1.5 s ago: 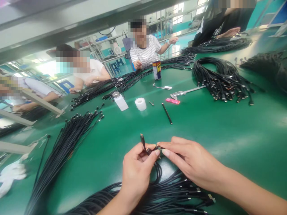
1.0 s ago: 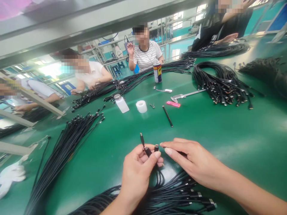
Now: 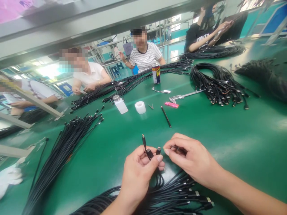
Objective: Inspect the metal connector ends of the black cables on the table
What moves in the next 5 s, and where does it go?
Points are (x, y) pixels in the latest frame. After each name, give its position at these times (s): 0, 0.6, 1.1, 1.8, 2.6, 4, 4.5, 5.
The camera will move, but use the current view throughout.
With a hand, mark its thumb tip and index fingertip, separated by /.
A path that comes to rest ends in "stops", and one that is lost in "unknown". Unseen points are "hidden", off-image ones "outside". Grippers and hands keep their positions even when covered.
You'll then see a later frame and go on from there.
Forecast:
black craft knife: (180, 150) (176, 151) (180, 157) (181, 157) (180, 157) (182, 146) (182, 156) (188, 142)
few black cables with metal connectors: (153, 160) (151, 157) (153, 158) (153, 160) (152, 158) (148, 153) (156, 159) (158, 152)
left hand: (163, 156)/(158, 153) (158, 152)/(157, 149) (158, 152)/(159, 148) (160, 153)/(161, 150) (159, 153)/(161, 152) (154, 148)/(153, 148) (166, 157)/(162, 160) (163, 155)/(165, 165)
right hand: (168, 150)/(167, 157) (164, 153)/(161, 147) (165, 152)/(161, 165) (165, 153)/(153, 155) (165, 151)/(162, 162) (168, 144)/(170, 148) (165, 154)/(161, 154) (169, 142)/(167, 141)

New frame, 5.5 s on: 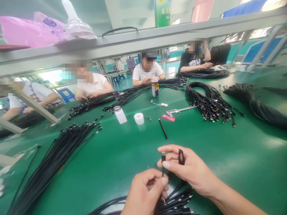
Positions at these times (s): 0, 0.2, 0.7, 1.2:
few black cables with metal connectors: (163, 167) (163, 167) (160, 177) (152, 174)
left hand: (168, 178)/(167, 189) (169, 179)/(166, 180) (166, 178)/(159, 172) (158, 164)/(157, 164)
right hand: (164, 163)/(159, 152) (162, 164)/(159, 153) (160, 174)/(158, 168) (163, 156)/(162, 160)

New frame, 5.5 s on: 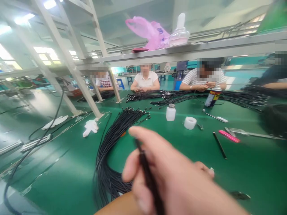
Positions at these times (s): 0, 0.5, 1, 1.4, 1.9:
black craft knife: hidden (219, 158) (239, 179) (239, 183) (236, 178)

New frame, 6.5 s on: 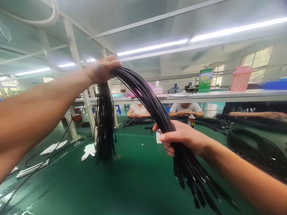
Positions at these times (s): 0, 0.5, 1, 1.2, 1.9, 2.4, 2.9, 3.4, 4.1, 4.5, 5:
black craft knife: hidden (204, 172) (204, 172) (204, 172) (207, 162) (206, 185) (203, 188) (199, 184) (200, 172) (199, 174) (194, 173)
large bundle of black cables: (132, 81) (100, 183) (101, 178) (108, 169) (126, 158) stops
handful of black cables with metal connectors: hidden hidden hidden hidden hidden hidden (166, 164) (169, 162) (191, 193) (184, 188) (174, 186)
left hand: (120, 69)/(118, 68) (79, 199)/(92, 191) (128, 209)/(132, 182) (148, 188)/(147, 171) (148, 171)/(149, 170) (149, 168)/(148, 171) (164, 172)/(163, 166) (173, 171)/(171, 170) (195, 211)/(193, 200) (195, 194)/(190, 195) (181, 181)/(181, 186)
right hand: (161, 141)/(156, 132) (161, 178)/(154, 178) (184, 172)/(181, 162) (209, 178)/(210, 173) (204, 168)/(207, 175) (190, 173)/(193, 182) (188, 172)/(187, 174) (190, 173)/(187, 171) (191, 169)/(185, 172) (188, 175)/(182, 173) (185, 178)/(180, 177)

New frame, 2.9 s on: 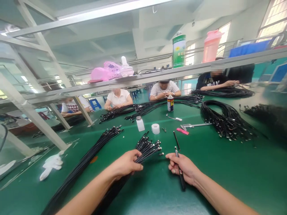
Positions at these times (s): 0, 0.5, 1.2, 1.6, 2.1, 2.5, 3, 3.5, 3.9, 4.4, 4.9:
black craft knife: (180, 173) (176, 171) (175, 161) (173, 165) (169, 165) (168, 161) (169, 164) (170, 167) (169, 163) (174, 159) (166, 166)
handful of black cables with metal connectors: (144, 156) (146, 154) (171, 177) (164, 176) (153, 177) (159, 181) (156, 167) (157, 174) (162, 185) (152, 177) (154, 179)
left hand: (142, 166)/(142, 158) (150, 163)/(149, 161) (175, 194)/(174, 182) (174, 179)/(170, 180) (160, 170)/(161, 173) (167, 196)/(166, 185) (167, 174)/(162, 168) (166, 177)/(167, 173) (172, 192)/(170, 188) (161, 172)/(159, 177) (164, 179)/(165, 180)
right hand: (168, 155)/(167, 157) (169, 156)/(167, 153) (169, 154)/(165, 157) (166, 162)/(161, 160) (164, 165)/(160, 164) (165, 165)/(165, 169) (161, 169)/(162, 175) (161, 166)/(162, 174) (165, 165)/(158, 161) (168, 158)/(166, 163) (160, 178)/(160, 178)

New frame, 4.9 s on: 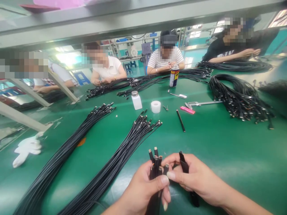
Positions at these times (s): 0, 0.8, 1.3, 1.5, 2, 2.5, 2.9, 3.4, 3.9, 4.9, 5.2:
black craft knife: (187, 173) (183, 166) (177, 166) (183, 171) (187, 174) (188, 175) stops
handful of black cables with metal connectors: (156, 173) (150, 166) (143, 160) (144, 158) (146, 160) (146, 161) (146, 163) (147, 163) (149, 163) stops
left hand: (172, 176)/(170, 172) (161, 165)/(156, 167) (155, 159)/(151, 157) (155, 159)/(154, 159) (157, 160)/(157, 167) (160, 162)/(158, 165) (161, 164)/(158, 166) (162, 165)/(158, 168) (164, 162)/(161, 167) (164, 166)/(160, 170) (164, 166)/(159, 170)
right hand: (167, 174)/(164, 170) (166, 168)/(166, 161) (166, 167)/(159, 160) (168, 167)/(157, 160) (168, 169)/(155, 160) (168, 168)/(155, 161) (168, 170)/(153, 164) (168, 169)/(153, 167) (170, 169)/(162, 186) (169, 169)/(157, 178) (170, 169)/(157, 178)

